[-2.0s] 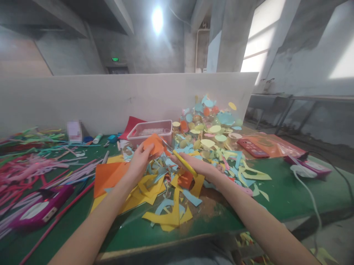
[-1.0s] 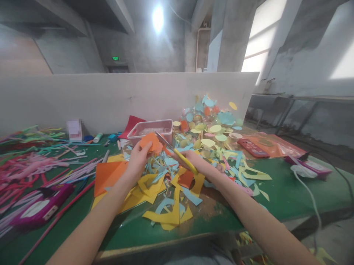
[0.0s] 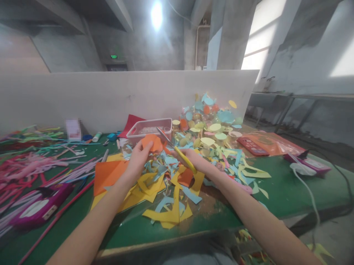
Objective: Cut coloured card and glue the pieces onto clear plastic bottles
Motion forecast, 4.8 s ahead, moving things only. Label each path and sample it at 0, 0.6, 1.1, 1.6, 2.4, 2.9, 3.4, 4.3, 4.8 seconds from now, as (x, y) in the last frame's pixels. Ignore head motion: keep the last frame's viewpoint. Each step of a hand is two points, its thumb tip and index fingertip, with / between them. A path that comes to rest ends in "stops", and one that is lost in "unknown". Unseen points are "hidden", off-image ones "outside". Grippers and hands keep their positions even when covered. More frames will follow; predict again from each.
orange card piece: (152, 144) (153, 144) (152, 143) (152, 143) (154, 143) (154, 144) (156, 145) (160, 152) (159, 147)

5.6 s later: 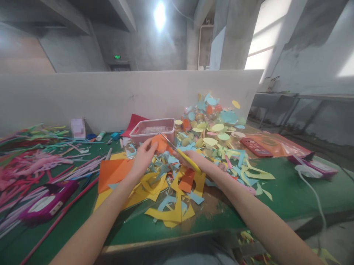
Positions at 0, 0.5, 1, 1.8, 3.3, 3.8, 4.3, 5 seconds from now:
scissors with yellow and red handles: (178, 150) (179, 145) (178, 149) (179, 147) (181, 144) stops
orange card piece: (159, 144) (159, 144) (157, 141) (152, 145) (163, 150) (167, 149) (171, 147) (171, 148)
left hand: (158, 143)/(160, 140) (158, 143)/(160, 141) (156, 142)/(154, 137) (153, 140)/(153, 140) (167, 152)/(165, 154) unknown
right hand: (172, 156)/(183, 163) (174, 149)/(189, 161) (171, 155)/(179, 159) (174, 154)/(183, 147) (176, 150)/(185, 147) (172, 149)/(178, 155) (173, 149)/(182, 156) (174, 150)/(181, 154)

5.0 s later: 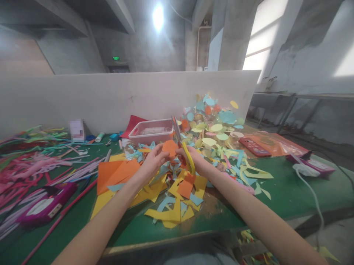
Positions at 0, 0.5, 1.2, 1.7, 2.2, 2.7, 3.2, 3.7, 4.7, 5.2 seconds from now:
orange card piece: (170, 149) (166, 152) (137, 136) (158, 142) (160, 145) (158, 147) (160, 148) (161, 148) (145, 140) (142, 143)
orange card disc: hidden (167, 152) (166, 159) stops
left hand: (171, 152)/(171, 145) (168, 153)/(165, 152) (139, 137)/(139, 133) (160, 148)/(162, 139) (159, 148)/(162, 143) (160, 148)/(162, 146) (160, 150)/(163, 148) (159, 150)/(161, 150) (148, 143)/(148, 141) (144, 145)/(144, 145)
right hand: (173, 151)/(180, 155) (176, 143)/(179, 153) (182, 149)/(185, 142) (184, 151)/(185, 145) (184, 152)/(185, 146) (184, 153)/(184, 146) (184, 155)/(185, 146) (183, 155)/(184, 147) (185, 152)/(187, 144) (187, 147)/(193, 142)

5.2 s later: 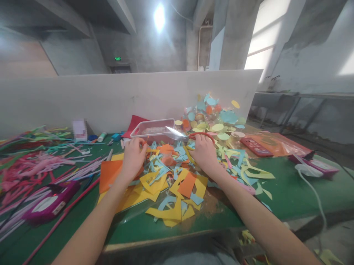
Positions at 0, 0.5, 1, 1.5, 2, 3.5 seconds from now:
scissors with yellow and red handles: (187, 138) (185, 141) (184, 149) (185, 155) (183, 160) (183, 160)
orange card piece: (143, 143) (147, 149) (154, 148) (162, 148) (162, 141) (158, 148)
small clear plastic bottle: hidden hidden hidden hidden (184, 145) (175, 139)
left hand: (145, 145)/(145, 145) (147, 146)/(147, 150) (156, 149)/(158, 144) (166, 154)/(166, 155) (160, 148)/(161, 148) (161, 150)/(163, 145)
right hand: (188, 147)/(193, 142) (182, 147)/(187, 151) (188, 151)/(190, 155) (196, 155)/(194, 154) (188, 153)/(187, 152) (183, 147)/(183, 136)

